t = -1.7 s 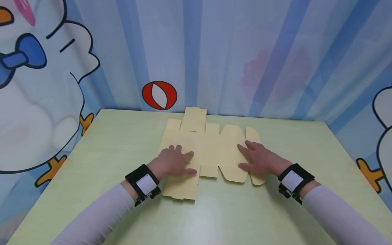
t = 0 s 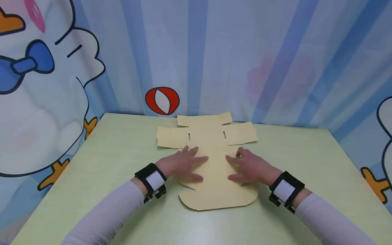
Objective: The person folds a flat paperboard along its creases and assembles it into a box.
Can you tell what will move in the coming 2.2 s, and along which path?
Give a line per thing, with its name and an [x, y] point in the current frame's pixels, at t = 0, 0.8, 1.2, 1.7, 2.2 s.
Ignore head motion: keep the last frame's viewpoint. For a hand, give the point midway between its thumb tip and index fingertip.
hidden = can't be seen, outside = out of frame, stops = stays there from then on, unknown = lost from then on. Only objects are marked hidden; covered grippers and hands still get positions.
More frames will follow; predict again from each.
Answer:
right hand: [226, 165] [236, 136] [235, 133] [237, 132] [240, 129]

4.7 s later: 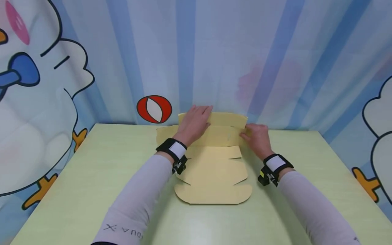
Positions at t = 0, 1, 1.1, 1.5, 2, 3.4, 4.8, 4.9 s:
left hand: [210, 116] [206, 131] [206, 131] [207, 133] stops
right hand: [238, 132] [237, 132] [237, 131] [237, 131] [236, 132] [227, 135] [235, 152] [234, 152]

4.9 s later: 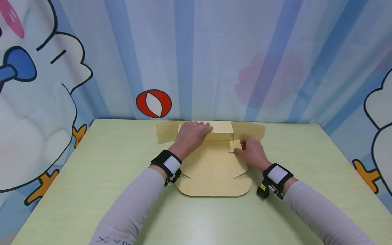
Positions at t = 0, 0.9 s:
right hand: [235, 146] [225, 145]

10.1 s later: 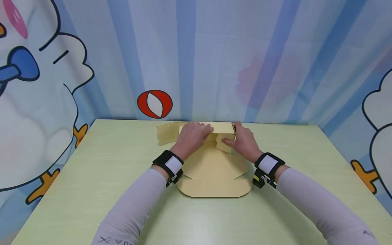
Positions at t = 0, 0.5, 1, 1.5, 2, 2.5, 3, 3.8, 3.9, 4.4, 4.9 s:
left hand: [208, 132] [209, 132] [209, 132] [209, 132] [209, 132] [209, 132] [209, 132] [211, 131] [211, 131] [209, 130] [196, 132]
right hand: [225, 135] [227, 133] [228, 132] [228, 132] [228, 132] [227, 131] [228, 131] [220, 126] [220, 126] [222, 126] [227, 125]

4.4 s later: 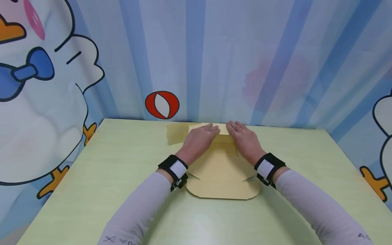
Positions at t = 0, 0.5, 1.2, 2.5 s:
left hand: [215, 131] [202, 133] [206, 133] [211, 132]

